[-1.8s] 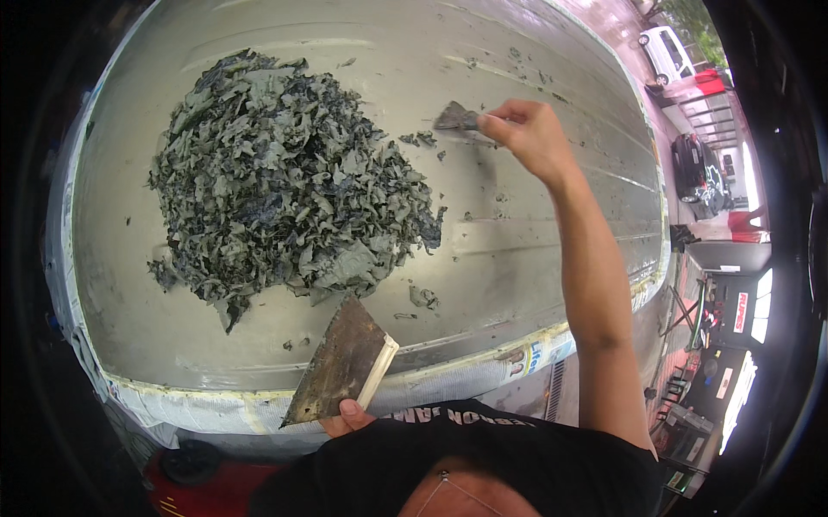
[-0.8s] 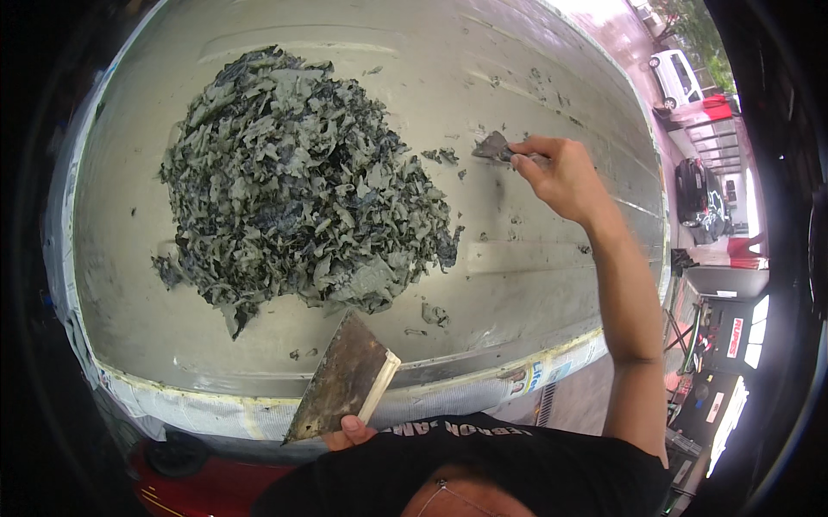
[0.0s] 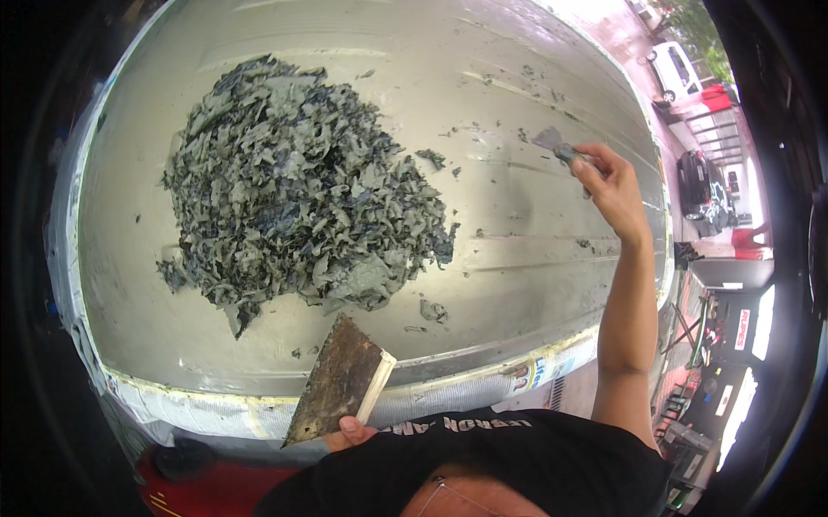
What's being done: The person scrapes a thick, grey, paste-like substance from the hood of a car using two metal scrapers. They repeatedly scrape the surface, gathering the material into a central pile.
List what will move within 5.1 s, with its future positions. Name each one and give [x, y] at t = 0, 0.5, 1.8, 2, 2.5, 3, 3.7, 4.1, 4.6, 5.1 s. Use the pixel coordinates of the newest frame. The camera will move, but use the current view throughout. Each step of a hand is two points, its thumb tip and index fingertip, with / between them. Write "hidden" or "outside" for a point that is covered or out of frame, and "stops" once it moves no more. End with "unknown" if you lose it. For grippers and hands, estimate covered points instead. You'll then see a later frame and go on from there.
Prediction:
wide metal scraper with white grip: [342, 380] [319, 353] [506, 307] [537, 301] [520, 257] [468, 190] [483, 176] [599, 162] [570, 166] [444, 226]
narrow putty knife with wooden handle: [560, 150] [550, 227] [494, 276] [481, 287] [399, 306] [312, 301] [291, 241] [285, 247] [307, 274] [347, 282]
left hand: [336, 419]/[334, 388] [321, 394]/[349, 381] [469, 341]/[480, 344] [491, 355]/[483, 347] [381, 347]/[357, 327] [316, 346]/[292, 307] [288, 263]/[282, 237] [293, 274]/[274, 248] [280, 315]/[293, 303] [305, 310]/[328, 316]
right hand: [575, 163]/[574, 152] [556, 259]/[561, 234] [520, 347]/[518, 322] [562, 326]/[558, 300] [534, 269]/[541, 224] [485, 192]/[499, 168] [506, 186]/[514, 177] [631, 185]/[630, 169] [613, 155]/[593, 129] [473, 205]/[456, 181]

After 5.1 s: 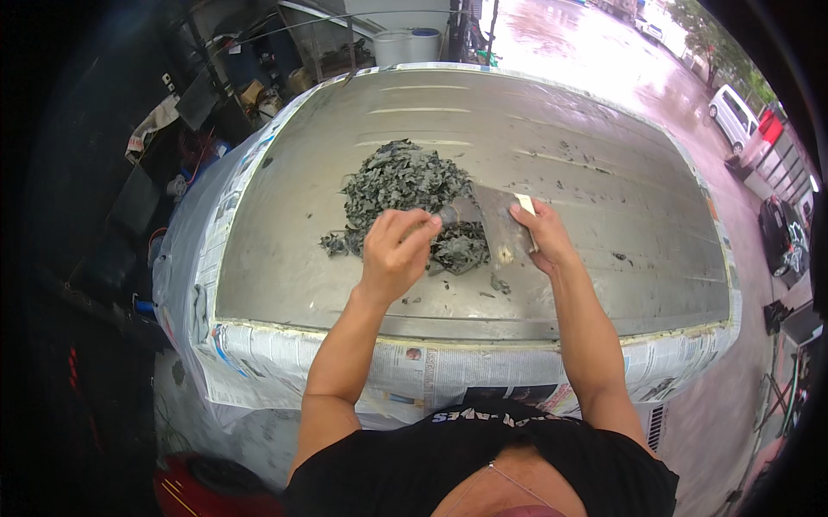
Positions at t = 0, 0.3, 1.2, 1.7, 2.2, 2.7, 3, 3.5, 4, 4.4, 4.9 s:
wide metal scraper with white grip: [503, 224] [512, 220] [516, 189] [624, 242] [636, 208] [612, 195] [624, 190] [625, 166] [573, 137] [559, 139] [586, 148]
narrow putty knife with wooden handle: [448, 215] [426, 220] [406, 282] [428, 314] [440, 332] [436, 336] [431, 339] [432, 343] [432, 347] stops
left hand: [425, 236]/[438, 223] [404, 233]/[419, 224] [397, 305]/[390, 285] [446, 337]/[422, 315] [454, 353]/[433, 327] [453, 354]/[430, 333] [452, 355]/[433, 341] [449, 359]/[430, 339] [450, 362]/[428, 343] stops
right hand: [515, 206]/[509, 201] [521, 225]/[524, 211] [524, 186]/[528, 182] [630, 240]/[632, 231] [643, 202]/[643, 200] [615, 186]/[614, 185] [626, 181]/[626, 179] [630, 161]/[628, 147] [581, 137]/[575, 122] [568, 141]/[560, 128] [591, 152]/[586, 141]

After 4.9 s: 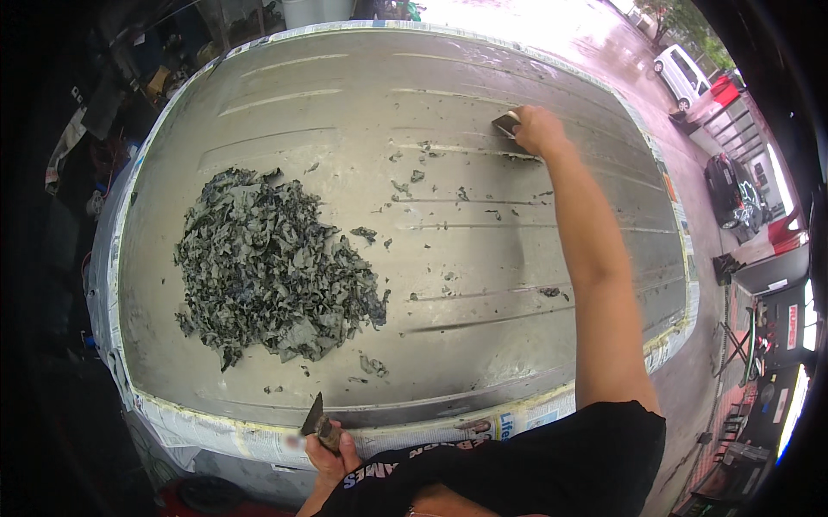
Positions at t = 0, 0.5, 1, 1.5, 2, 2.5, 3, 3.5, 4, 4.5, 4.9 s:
wide metal scraper with white grip: [508, 125] [534, 140] [546, 155] [544, 159] [528, 146] [456, 153] [479, 146] [499, 138] [509, 129] stops
right hand: [516, 131]/[508, 115] [543, 145]/[533, 131] [560, 158]/[551, 150] [554, 161]/[542, 151] [541, 150]/[528, 137] [483, 151]/[471, 138] [493, 142]/[485, 125] [505, 128]/[510, 117] [511, 121]/[520, 107] [516, 124]/[529, 115] [523, 127]/[540, 121]

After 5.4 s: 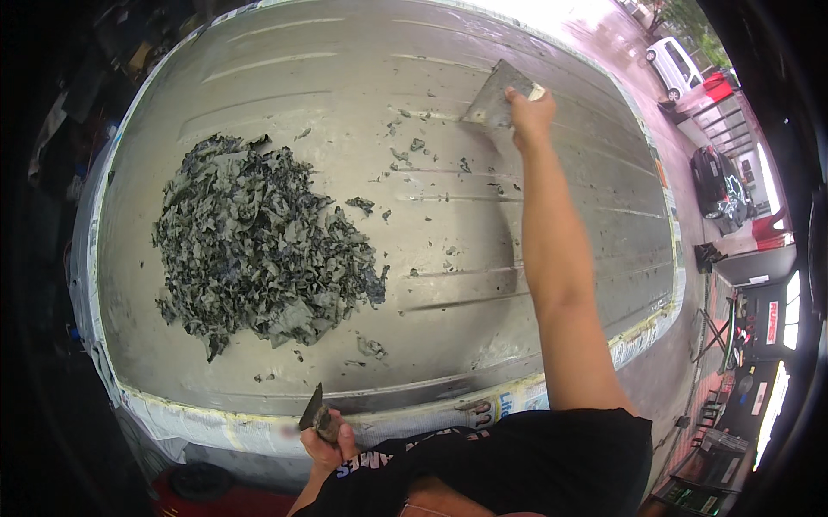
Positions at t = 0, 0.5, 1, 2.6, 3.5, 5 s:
wide metal scraper with white grip: [499, 97] [494, 122] [449, 112] [477, 82] [513, 51] [466, 54]
narrow putty knife with wooden handle: [320, 416] [322, 413] [316, 414] [324, 438] [308, 445] [313, 443]
left hand: [344, 427]/[315, 415] [345, 427]/[317, 413] [342, 428]/[314, 414] [348, 442]/[318, 429] [328, 436]/[312, 429] [335, 440]/[310, 430]
right hand: [516, 94]/[533, 90] [497, 111]/[505, 103] [465, 101]/[474, 90] [505, 90]/[477, 74] [514, 52]/[514, 41] [475, 56]/[477, 50]

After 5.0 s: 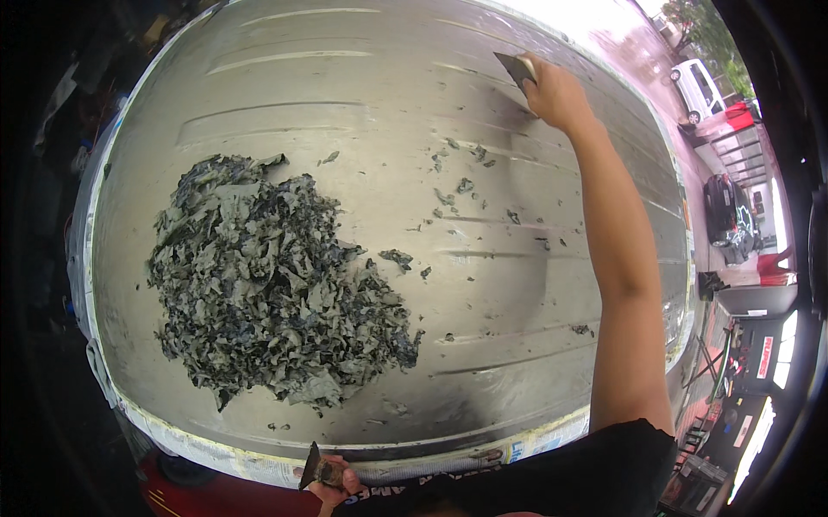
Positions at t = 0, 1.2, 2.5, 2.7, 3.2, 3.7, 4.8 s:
wide metal scraper with white grip: [517, 72] [498, 47] [564, 83] [543, 99] [547, 99] [429, 127] [507, 135]
narrow putty knife with wooden handle: [321, 472] [330, 486] [329, 470] [325, 468] [323, 464] [309, 459] [325, 448]
left hand: [343, 471]/[317, 458] [358, 473]/[338, 464] [355, 470]/[329, 456] [348, 469]/[320, 455] [348, 466]/[330, 457] [341, 463]/[306, 448] [338, 456]/[326, 442]
right hand: [529, 77]/[529, 68] [509, 42]/[521, 39] [570, 78]/[569, 61] [553, 101]/[548, 83] [551, 95]/[548, 77] [455, 147]/[456, 123] [502, 135]/[499, 122]

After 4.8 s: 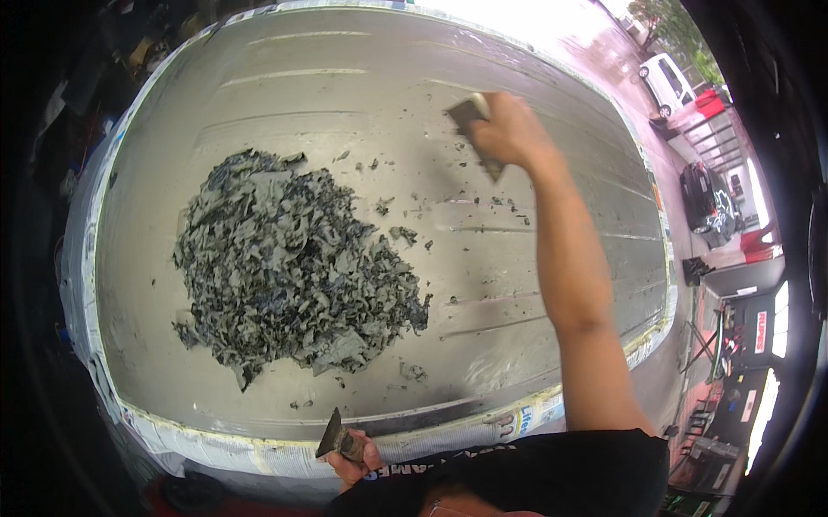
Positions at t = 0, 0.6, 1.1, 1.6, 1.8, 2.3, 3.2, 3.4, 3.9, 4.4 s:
wide metal scraper with white grip: [474, 129] [468, 128] [453, 151] [408, 240] [445, 242] [439, 258] [437, 244] [423, 270] [434, 297] [431, 328]
narrow putty knife with wooden handle: [340, 439] [346, 440] [339, 440] [334, 435] [329, 432] [317, 389] [178, 361] [159, 356] [186, 373] [248, 419]
left hand: [354, 444]/[340, 434] [370, 448]/[340, 438] [367, 447]/[336, 440] [362, 446]/[330, 430] [360, 444]/[320, 426] [331, 420]/[305, 391] [216, 391]/[209, 368] [190, 375]/[185, 361] [217, 398]/[207, 381] [294, 424]/[265, 410]
right hand: [469, 129]/[465, 120] [470, 128]/[467, 113] [468, 160]/[456, 144] [445, 250]/[435, 235] [457, 264]/[452, 245] [450, 263]/[438, 245] [461, 273]/[436, 244] [443, 291]/[433, 269] [451, 311]/[442, 295] [448, 341]/[438, 322]

